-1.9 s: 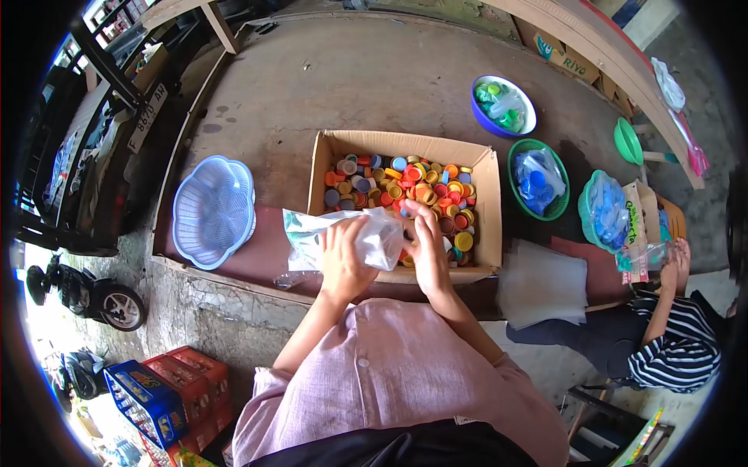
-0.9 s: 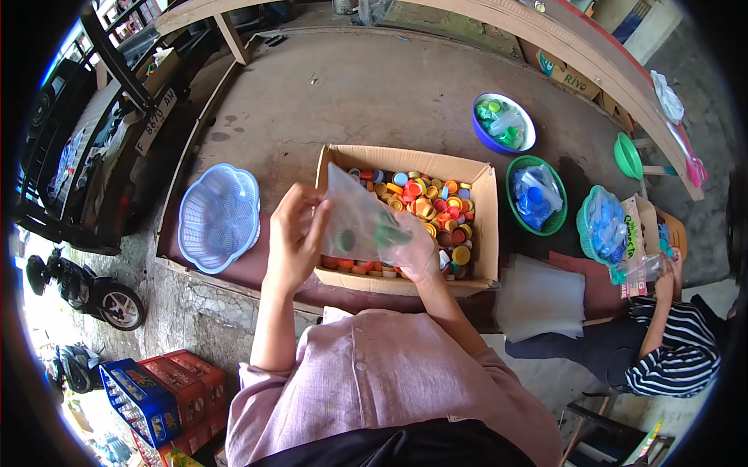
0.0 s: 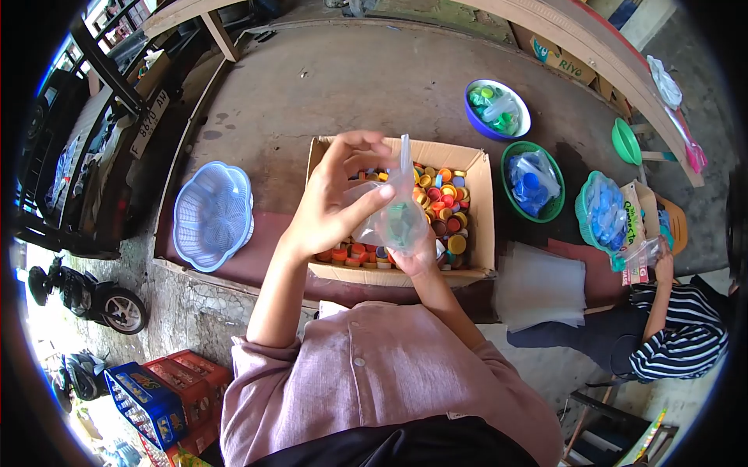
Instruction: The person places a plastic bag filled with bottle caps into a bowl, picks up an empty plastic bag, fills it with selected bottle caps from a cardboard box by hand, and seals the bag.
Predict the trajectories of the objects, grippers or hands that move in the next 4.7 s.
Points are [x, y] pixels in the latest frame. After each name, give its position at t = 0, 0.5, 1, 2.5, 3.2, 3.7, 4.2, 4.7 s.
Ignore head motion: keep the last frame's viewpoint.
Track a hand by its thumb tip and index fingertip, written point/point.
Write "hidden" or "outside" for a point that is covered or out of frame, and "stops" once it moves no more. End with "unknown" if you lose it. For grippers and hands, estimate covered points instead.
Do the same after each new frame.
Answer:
clear plastic bag: [389, 208] [362, 211] [363, 196] [375, 207] [376, 245] [314, 307] [329, 297] [344, 292]
handful of green bottle caps: [400, 222] [401, 228] [404, 237] [407, 274] [555, 264] [643, 216] hidden hidden
left hand: [395, 187]/[383, 145] [405, 249]/[384, 181] [406, 233]/[395, 182] [408, 263]/[394, 215] [385, 255]/[377, 231] [315, 309]/[301, 293] [333, 296]/[312, 284] [347, 289]/[325, 280]
right hand: [417, 205]/[400, 191] [417, 209]/[398, 196] [417, 212]/[397, 204] [415, 243]/[403, 229] [567, 245]/[565, 247] [637, 203]/[637, 210] [636, 217]/[639, 224] [639, 226]/[642, 234]

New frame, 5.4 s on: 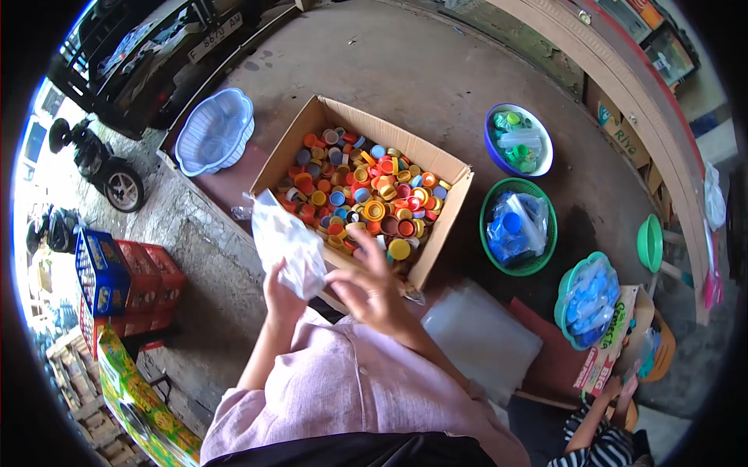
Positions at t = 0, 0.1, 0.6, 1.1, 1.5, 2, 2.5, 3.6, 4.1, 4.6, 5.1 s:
clear plastic bag: [289, 245] [278, 248] [228, 234] [214, 216] [224, 199] [239, 189] [235, 181] [224, 192] [264, 223] [291, 277] [270, 285]
teal bottle cap: hidden hidden hidden hidden hidden hidden hidden [389, 243] [461, 301] [428, 281] [416, 252]
left hand: [276, 257]/[295, 238] [274, 264]/[294, 250] [236, 270]/[226, 202] [216, 247]/[228, 181] [229, 220]/[235, 173] [242, 213]/[251, 161] [235, 196]/[242, 155] [227, 208]/[230, 164] [271, 239]/[268, 192] [301, 289]/[286, 246] [280, 297]/[261, 256]
right hand: [338, 277]/[330, 270] [304, 284]/[298, 266] [227, 256]/[237, 219] [213, 240]/[227, 199] [238, 208]/[236, 186] [231, 200]/[248, 176] [359, 212]/[361, 211] [390, 243]/[404, 232] [453, 301]/[472, 291] [417, 281]/[426, 278] [409, 255]/[420, 237]

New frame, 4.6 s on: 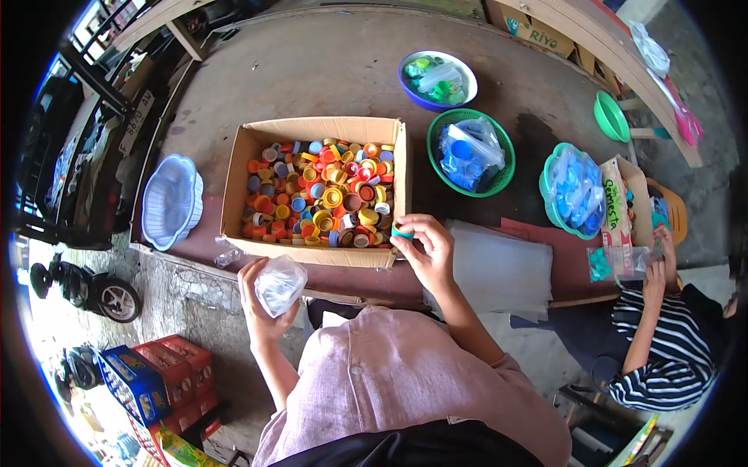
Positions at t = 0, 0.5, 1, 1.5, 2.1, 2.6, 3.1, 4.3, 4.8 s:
clear plastic bag: [280, 285] [267, 302] [269, 290] [277, 290] [306, 269] [279, 264] [190, 264] [197, 223] [189, 233]
teal bottle cap: [403, 232] [381, 212] [379, 218] [476, 205] [635, 203] hidden hidden hidden hidden
left hand: [294, 293]/[263, 258] [281, 308]/[247, 279] [282, 296]/[250, 265] [290, 295]/[259, 265] [316, 273]/[288, 244] [291, 270]/[262, 237] [201, 271]/[177, 244] [205, 237]/[191, 200] [197, 244]/[180, 210]
right hand: [394, 237]/[400, 231] [376, 218]/[377, 197] [371, 220]/[371, 213] [468, 205]/[481, 194] [638, 199]/[635, 198] [512, 219]/[516, 213] [331, 230]/[329, 225] [369, 188]/[372, 178] [312, 185]/[317, 171]

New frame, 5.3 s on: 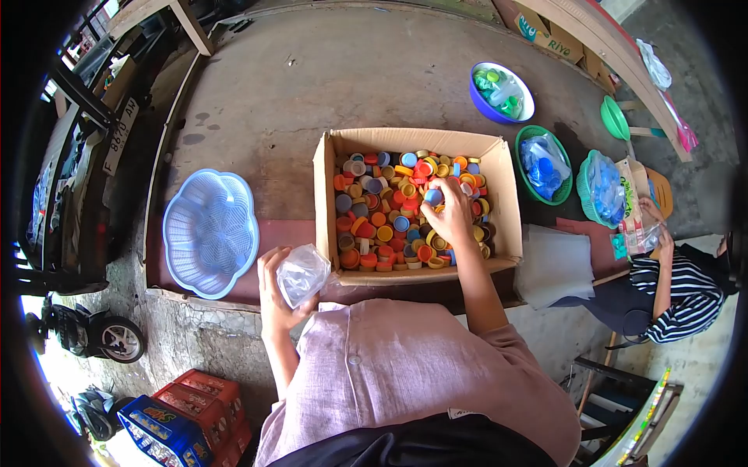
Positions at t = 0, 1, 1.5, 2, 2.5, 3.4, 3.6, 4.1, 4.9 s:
clear plastic bag: [303, 274] [315, 272] [318, 271] [315, 271] [314, 269] [315, 271] [317, 272] [311, 272] [310, 273]
light blue bottle cap: [434, 197] [366, 240] [320, 269] hidden hidden hidden hidden hidden hidden
grey-blue bottle cap: [373, 186] [373, 186] [373, 186] [373, 186] [373, 186] [373, 186] [374, 189] [312, 265] hidden
left hand: [317, 286]/[285, 246] [327, 285]/[300, 243] [335, 286]/[304, 240] [328, 285]/[298, 242] [330, 282]/[295, 239] [329, 285]/[296, 241] [331, 286]/[300, 242] [330, 287]/[296, 242] [324, 285]/[294, 244]
right hand: [424, 200]/[435, 186] [445, 181]/[443, 178] [324, 282]/[314, 257] [363, 205]/[355, 193] [344, 217]/[351, 192] [383, 183]/[385, 181] [381, 194]/[381, 188] [324, 274]/[325, 257] [355, 235]/[355, 228]

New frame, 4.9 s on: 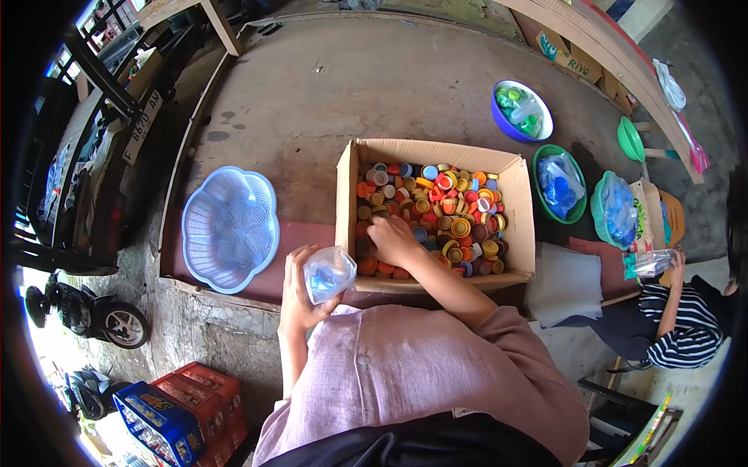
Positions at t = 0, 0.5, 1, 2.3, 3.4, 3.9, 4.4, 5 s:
clear plastic bag: [328, 274] [335, 274] [330, 276] [332, 291] [333, 289] [332, 285] [334, 278] hidden
blue bottle cap: [419, 235] [419, 235] [419, 235] [419, 235] hidden [385, 216] [329, 280] hidden
left hand: [341, 287]/[315, 245] [349, 286]/[323, 245] [343, 288]/[317, 248] [345, 305]/[317, 261] [349, 305]/[316, 258] [347, 299]/[315, 253] [351, 293]/[318, 245] unknown
right hand: [373, 242]/[374, 235] [370, 246]/[370, 241] [377, 222]/[374, 200] [350, 296]/[343, 280] [397, 220]/[401, 217] [387, 213]/[390, 207] [343, 272]/[343, 250] [412, 173]/[410, 169]

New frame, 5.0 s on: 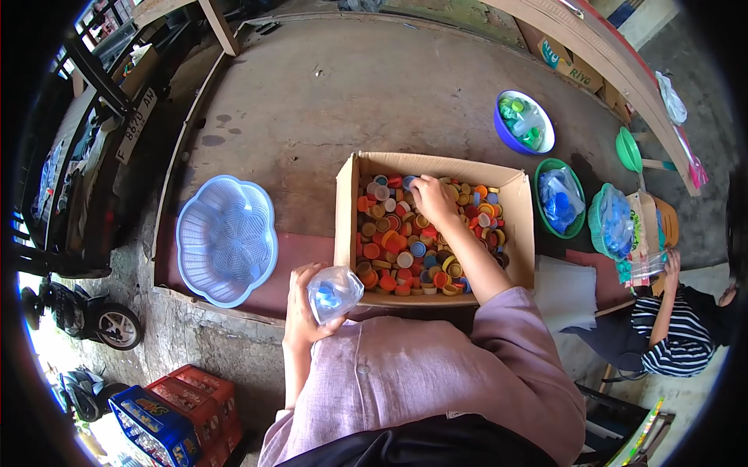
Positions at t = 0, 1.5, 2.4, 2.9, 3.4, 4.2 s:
pale blue bottle cap: [410, 183] [397, 195] hidden hidden hidden hidden
light blue bottle cap: hidden hidden [477, 196] [374, 276] hidden hidden
right hand: [413, 186]/[412, 182] [396, 201]/[401, 196] [472, 195]/[479, 190] [375, 283]/[374, 266] [487, 211]/[493, 202] [487, 203]/[492, 188]

